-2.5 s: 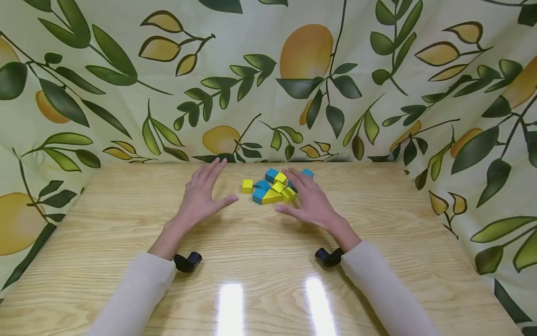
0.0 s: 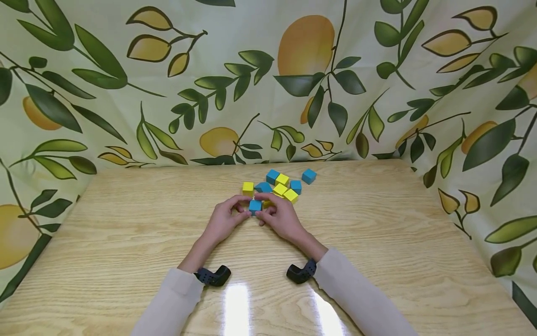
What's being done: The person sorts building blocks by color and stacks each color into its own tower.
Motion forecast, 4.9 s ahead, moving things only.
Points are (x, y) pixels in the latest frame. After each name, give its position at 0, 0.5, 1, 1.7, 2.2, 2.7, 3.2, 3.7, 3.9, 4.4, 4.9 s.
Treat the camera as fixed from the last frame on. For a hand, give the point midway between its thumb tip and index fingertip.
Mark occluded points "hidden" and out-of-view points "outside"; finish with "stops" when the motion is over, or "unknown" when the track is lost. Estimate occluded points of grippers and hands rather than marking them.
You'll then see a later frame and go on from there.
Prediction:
blue cube block: (255, 206) (254, 214) (249, 216) (231, 220) (220, 219) (213, 219) stops
left hand: (253, 207) (251, 215) (246, 217) (227, 221) (216, 220) (210, 219) stops
right hand: (256, 206) (257, 214) (253, 216) (235, 219) (223, 218) (215, 218) (217, 218) (216, 218) (221, 212) (260, 195) (294, 186)

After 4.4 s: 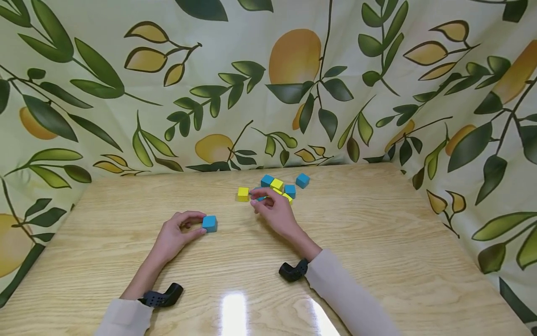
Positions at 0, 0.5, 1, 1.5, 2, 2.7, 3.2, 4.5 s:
blue cube block: (289, 190) (289, 190) (289, 190) (290, 189) (289, 189) (291, 190) (292, 187) (256, 195)
right hand: (254, 198) (288, 189) (297, 189) (296, 191) (296, 190) (297, 190) (298, 186) (260, 195)

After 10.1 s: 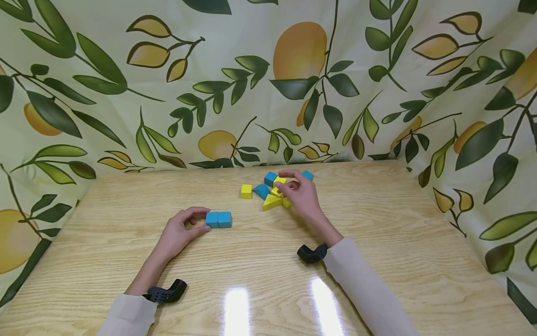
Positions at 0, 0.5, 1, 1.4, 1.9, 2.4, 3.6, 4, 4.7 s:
blue cube block: (308, 175) (308, 175) (308, 175) (306, 176) (306, 177) (305, 177) (281, 174) (263, 179) (242, 187)
right hand: (281, 179) (301, 172) (311, 173) (312, 177) (312, 177) (312, 178) (287, 174) (270, 179) (248, 188)

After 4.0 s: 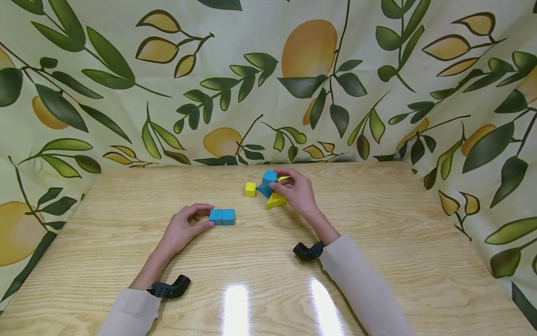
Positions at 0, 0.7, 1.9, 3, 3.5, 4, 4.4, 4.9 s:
blue cube block: (269, 177) (248, 186) (218, 206) (214, 209) stops
right hand: (275, 178) (253, 186) (221, 205) (219, 210) stops

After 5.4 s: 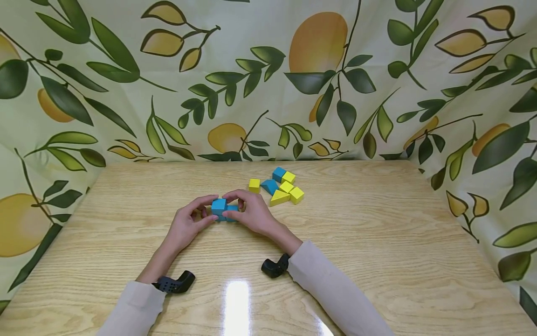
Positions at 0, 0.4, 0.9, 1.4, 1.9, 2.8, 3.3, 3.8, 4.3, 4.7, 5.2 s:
right hand: (224, 207) (224, 207) (225, 205) (241, 188) (243, 187) (243, 193) (237, 203) (237, 205) (234, 213) stops

